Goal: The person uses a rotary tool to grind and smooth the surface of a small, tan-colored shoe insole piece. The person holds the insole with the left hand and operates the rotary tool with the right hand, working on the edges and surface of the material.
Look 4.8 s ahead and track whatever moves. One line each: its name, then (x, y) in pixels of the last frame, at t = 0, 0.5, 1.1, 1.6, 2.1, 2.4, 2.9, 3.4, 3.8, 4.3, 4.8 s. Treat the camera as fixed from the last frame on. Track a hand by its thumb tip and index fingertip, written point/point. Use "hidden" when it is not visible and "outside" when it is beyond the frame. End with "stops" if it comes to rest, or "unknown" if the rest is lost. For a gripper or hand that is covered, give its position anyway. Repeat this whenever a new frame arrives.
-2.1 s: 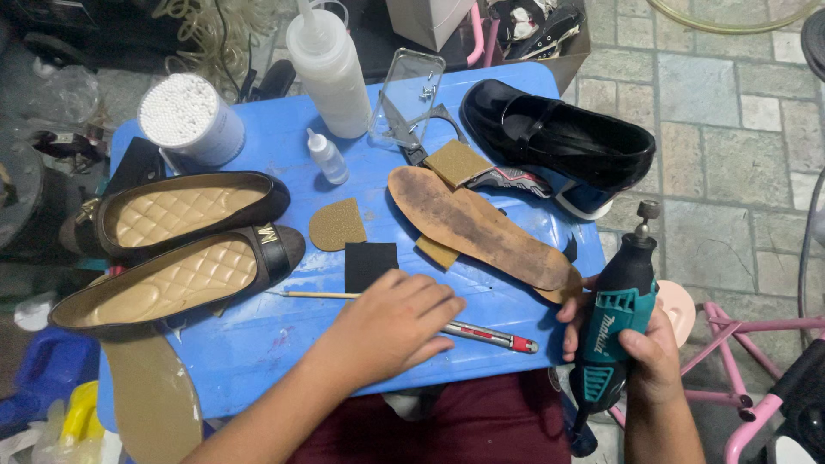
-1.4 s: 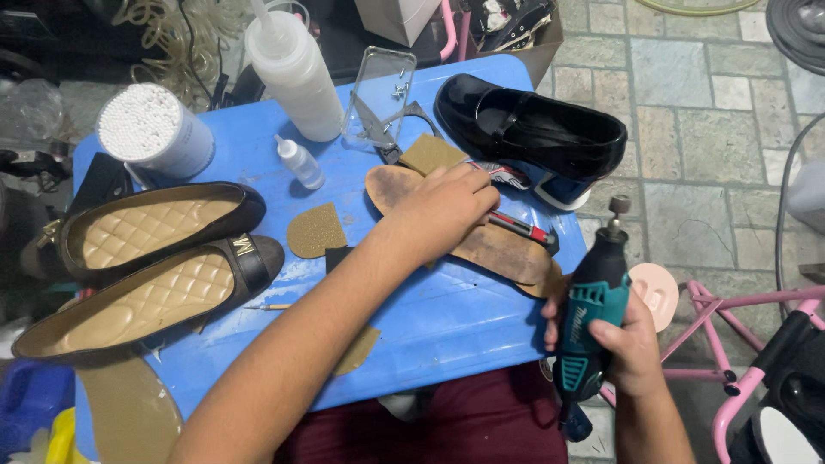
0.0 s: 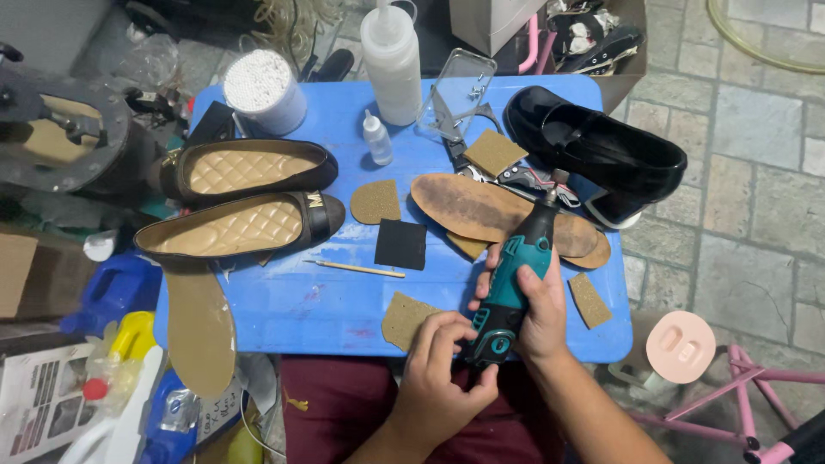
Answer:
teal and black rotary tool: (513, 277) (544, 299) (532, 333) (520, 368) (521, 358) (517, 367) (521, 366) (582, 343) (606, 348) (592, 361) (608, 355)
tan rounded heel piece: (406, 320) (419, 319) (429, 316) (422, 330) (423, 334) (424, 333) (425, 333) (496, 316) (547, 311) (564, 314) (569, 316)
left hand: (491, 370)/(470, 331) (429, 356)/(431, 280) (442, 348)/(449, 273) (443, 365)/(451, 281) (440, 368)/(443, 282) (439, 370)/(442, 285) (439, 368)/(442, 285) (486, 343)/(501, 271) (493, 333)/(524, 271) (490, 332)/(503, 284) (494, 334)/(515, 282)
right hand: (524, 268)/(518, 242) (539, 322)/(530, 259) (525, 371)/(511, 296) (522, 407)/(497, 329) (520, 395)/(497, 317) (520, 403)/(497, 324) (520, 406)/(500, 329) (576, 381)/(574, 307) (595, 383)/(589, 306) (589, 396)/(570, 318) (596, 390)/(589, 314)

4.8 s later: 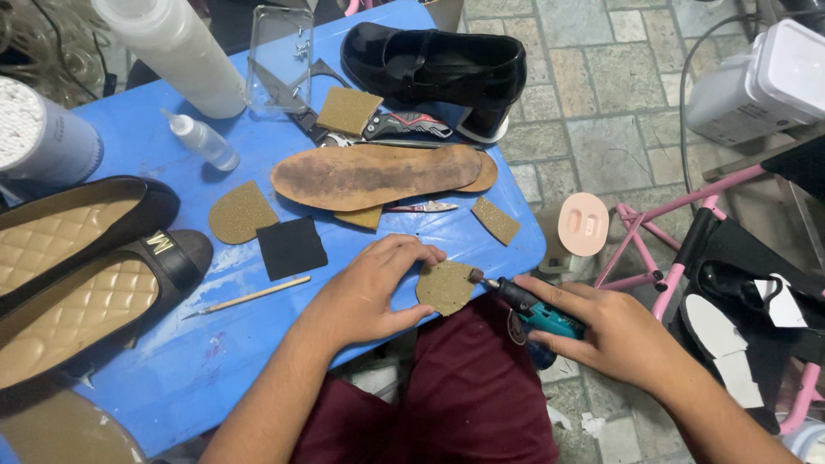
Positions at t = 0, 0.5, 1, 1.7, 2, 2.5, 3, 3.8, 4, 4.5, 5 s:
teal and black rotary tool: (538, 312) (533, 326) (527, 322) (531, 326) (530, 332) (531, 318) (531, 326) (534, 326) (535, 325) (534, 317) (530, 336)
right hand: (532, 347)/(514, 276) (529, 360)/(507, 286) (524, 358)/(505, 286) (528, 364)/(507, 290) (527, 367)/(505, 294) (531, 355)/(508, 284) (528, 359)/(506, 286) (525, 361)/(512, 286) (528, 362)/(510, 287) (530, 356)/(513, 282) (526, 369)/(508, 296)

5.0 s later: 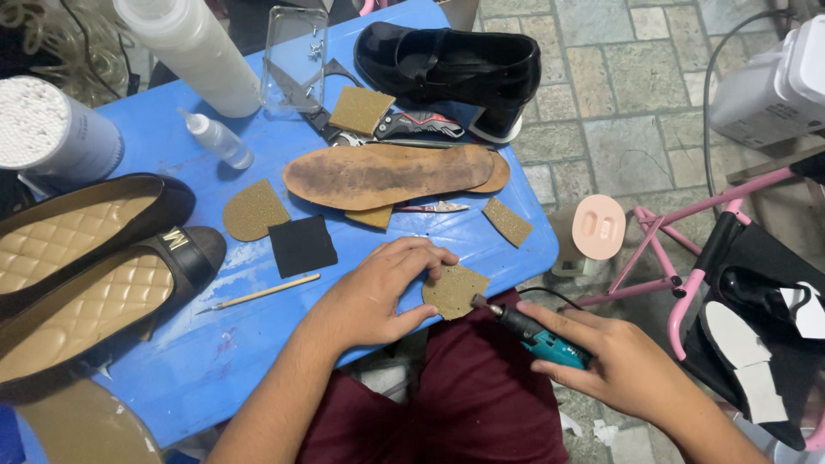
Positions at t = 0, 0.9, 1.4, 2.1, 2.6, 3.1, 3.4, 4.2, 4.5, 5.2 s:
tan rounded heel piece: (454, 291) (454, 293) (453, 292) (454, 291) (455, 292) (454, 292) (459, 294) (464, 284) stops
left hand: (430, 316)/(451, 261) (428, 319)/(456, 264) (429, 318)/(454, 264) (429, 317)/(453, 264) (429, 317)/(452, 264) (428, 318)/(453, 265) (448, 331)/(449, 282) (455, 316)/(448, 268) (454, 315)/(450, 264) (455, 307)/(446, 266)

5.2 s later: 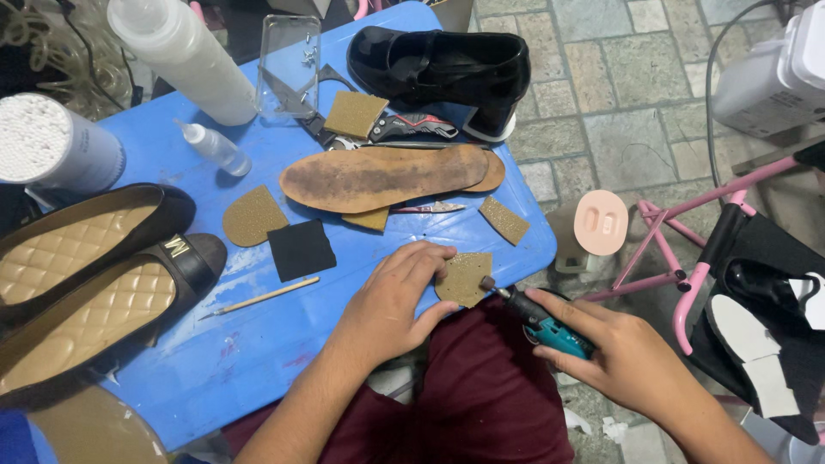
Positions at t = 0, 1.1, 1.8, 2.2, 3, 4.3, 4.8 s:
teal and black rotary tool: (545, 324) (540, 340) (539, 342) (545, 341) (549, 320) (543, 337) (546, 324)
left hand: (455, 307)/(446, 266) (458, 310)/(440, 279) (456, 308)/(439, 275) (460, 307)/(441, 269) (457, 314)/(468, 250) (458, 311)/(455, 265) (459, 312)/(458, 259)
right hand: (535, 361)/(526, 286) (536, 374)/(519, 296) (530, 376)/(516, 299) (538, 374)/(526, 297) (544, 355)/(528, 282) (539, 370)/(518, 297) (541, 360)/(526, 287)

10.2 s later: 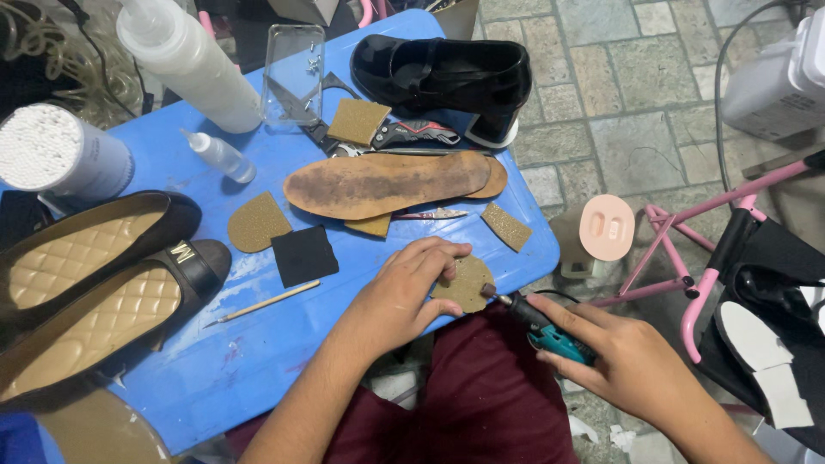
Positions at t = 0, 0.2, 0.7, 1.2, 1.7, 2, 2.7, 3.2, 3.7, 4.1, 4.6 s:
left hand: (463, 315)/(458, 264) (461, 315)/(458, 262) (462, 315)/(447, 277) (461, 315)/(450, 275) (462, 316)/(449, 276) (464, 316)/(441, 284) (489, 330)/(444, 243) (448, 309)/(476, 257) (450, 310)/(472, 259) (449, 309)/(475, 258) (450, 308)/(479, 258)
right hand: (537, 364)/(528, 292) (537, 363)/(528, 293) (534, 361)/(523, 292) (542, 371)/(525, 299) (543, 369)/(527, 296) (539, 375)/(524, 301) (547, 359)/(543, 284) (541, 357)/(529, 279) (535, 361)/(523, 288) (537, 359)/(527, 284) (533, 364)/(522, 293)

